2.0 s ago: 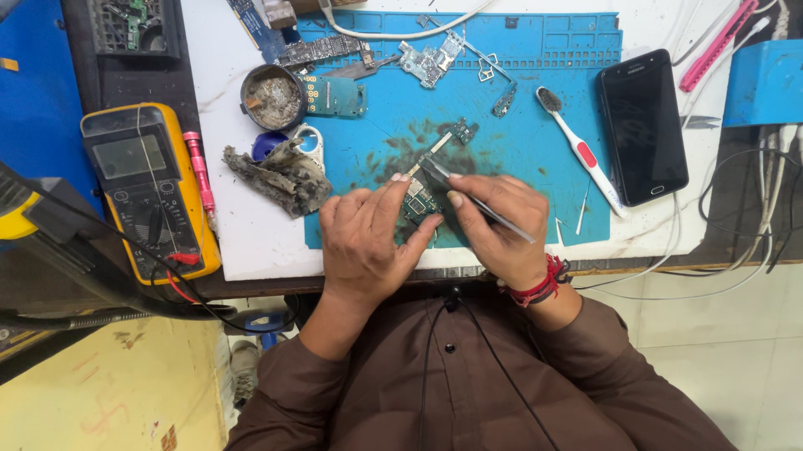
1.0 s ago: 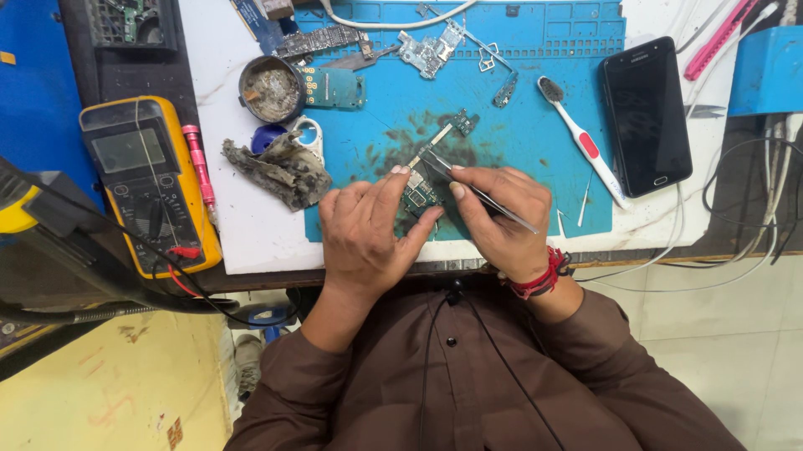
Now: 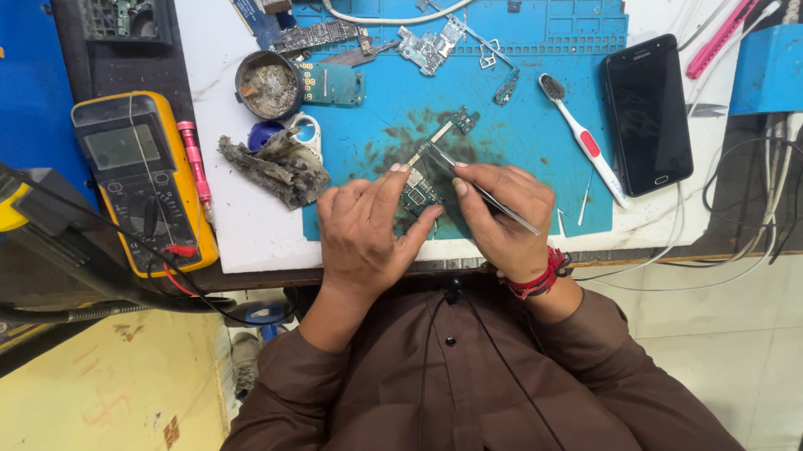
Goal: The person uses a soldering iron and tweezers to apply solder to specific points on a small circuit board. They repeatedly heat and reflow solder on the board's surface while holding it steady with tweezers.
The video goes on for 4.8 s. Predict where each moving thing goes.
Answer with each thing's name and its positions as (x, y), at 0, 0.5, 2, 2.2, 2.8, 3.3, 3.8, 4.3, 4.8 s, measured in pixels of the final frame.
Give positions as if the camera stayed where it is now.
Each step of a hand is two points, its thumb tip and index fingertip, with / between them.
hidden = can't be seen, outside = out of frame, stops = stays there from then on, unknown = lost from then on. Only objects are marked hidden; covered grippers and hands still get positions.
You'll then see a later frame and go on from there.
metal tweezers: (484, 192) (483, 193) (479, 190) (481, 190) (500, 235) (560, 231) (554, 203) (548, 183) (548, 183)
left hand: (434, 209)/(402, 169) (435, 209)/(404, 168) (435, 211)/(402, 169) (433, 211)/(402, 170) (434, 230)/(425, 215) (404, 227)/(407, 222) (133, 111)/(53, 88) outside/(94, 78) (557, 343)/(577, 311)
right hand: (461, 182)/(462, 165) (459, 184)/(460, 168) (457, 182)/(459, 162) (457, 180)/(460, 161) (472, 223)/(476, 208) (526, 195)/(537, 174) (503, 199)/(544, 156) (502, 200)/(542, 165) (480, 217)/(508, 195)

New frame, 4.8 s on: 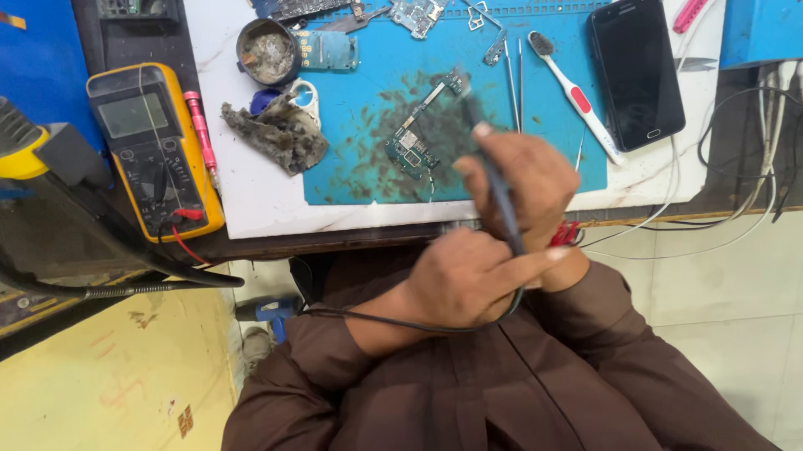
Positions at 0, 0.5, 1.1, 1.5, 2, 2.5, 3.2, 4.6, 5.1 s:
metal tweezers: (516, 88) (516, 88) (516, 88) (516, 88) (516, 88) (518, 100) (440, 187) (340, 141) (345, 141)
grey soldering iron: (496, 185) (556, 209) (544, 234) (548, 231) (564, 220) (556, 190) (561, 225) (499, 206) (498, 206)
green L-shaped phone circuit board: (409, 138) (409, 138) (409, 138) (414, 143) (421, 142) (417, 154) (408, 148) stops
left hand: (542, 284)/(556, 242) (445, 326)/(459, 299) (404, 182)/(385, 134) (409, 185)/(399, 143) (435, 168)/(425, 129) (444, 181)/(417, 138) (420, 189)/(424, 168) (393, 145)/(378, 138) (394, 148)/(380, 142)
right hand: (461, 161)/(486, 132) (517, 176)/(524, 170) (504, 203)/(504, 193) (509, 198)/(509, 186) (532, 173)/(538, 151) (539, 144)/(551, 133) (530, 207)/(553, 186) (441, 167)/(452, 158) (438, 168)/(450, 165)

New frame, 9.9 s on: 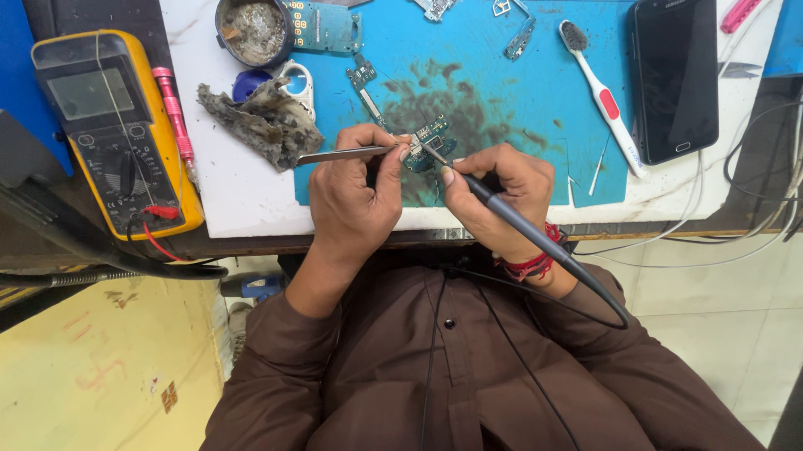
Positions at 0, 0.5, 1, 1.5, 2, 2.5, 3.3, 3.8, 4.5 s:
grey soldering iron: (511, 218) (512, 217) (512, 217) (512, 218) (512, 218) (511, 220) (515, 223) (512, 225) (493, 239)
right hand: (449, 168)/(461, 166) (450, 169)/(462, 167) (450, 170)/(464, 167) (449, 169)/(462, 167) (450, 171)/(464, 168) (450, 171)/(464, 169) (452, 173)/(467, 173) (451, 173)/(467, 175) (441, 185)/(459, 185)

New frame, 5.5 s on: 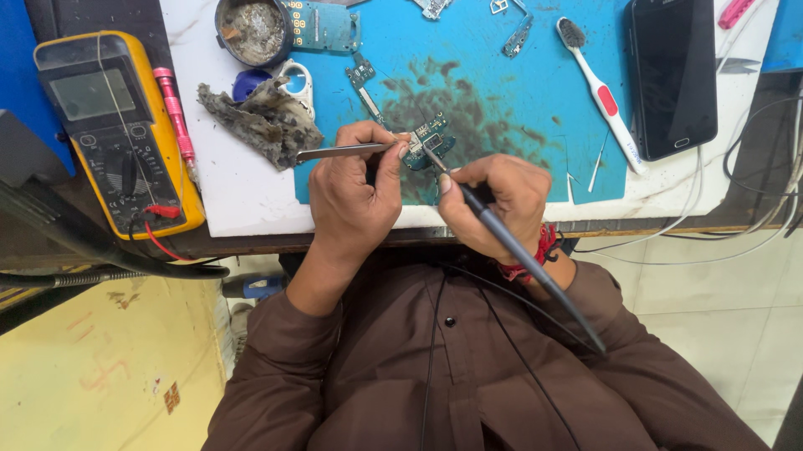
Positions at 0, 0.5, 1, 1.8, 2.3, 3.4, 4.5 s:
metal tweezers: (354, 150) (301, 168) (297, 187) (295, 191) (304, 179) (355, 150) (361, 145)
grey soldering iron: (501, 233) (454, 196) (450, 196) (433, 172) (493, 145) (572, 223) (526, 215)
left hand: (401, 143)/(388, 137) (365, 150)/(337, 144) (357, 166)/(326, 160) (349, 166)/(319, 163) (359, 161)/(332, 156) (411, 142)/(401, 125) (411, 135)/(403, 129)
right hand: (445, 176)/(461, 174) (412, 176)/(443, 118) (415, 166)/(435, 112) (411, 139)/(421, 93) (478, 106)/(505, 88) (512, 171)/(512, 154) (469, 169)/(483, 164)

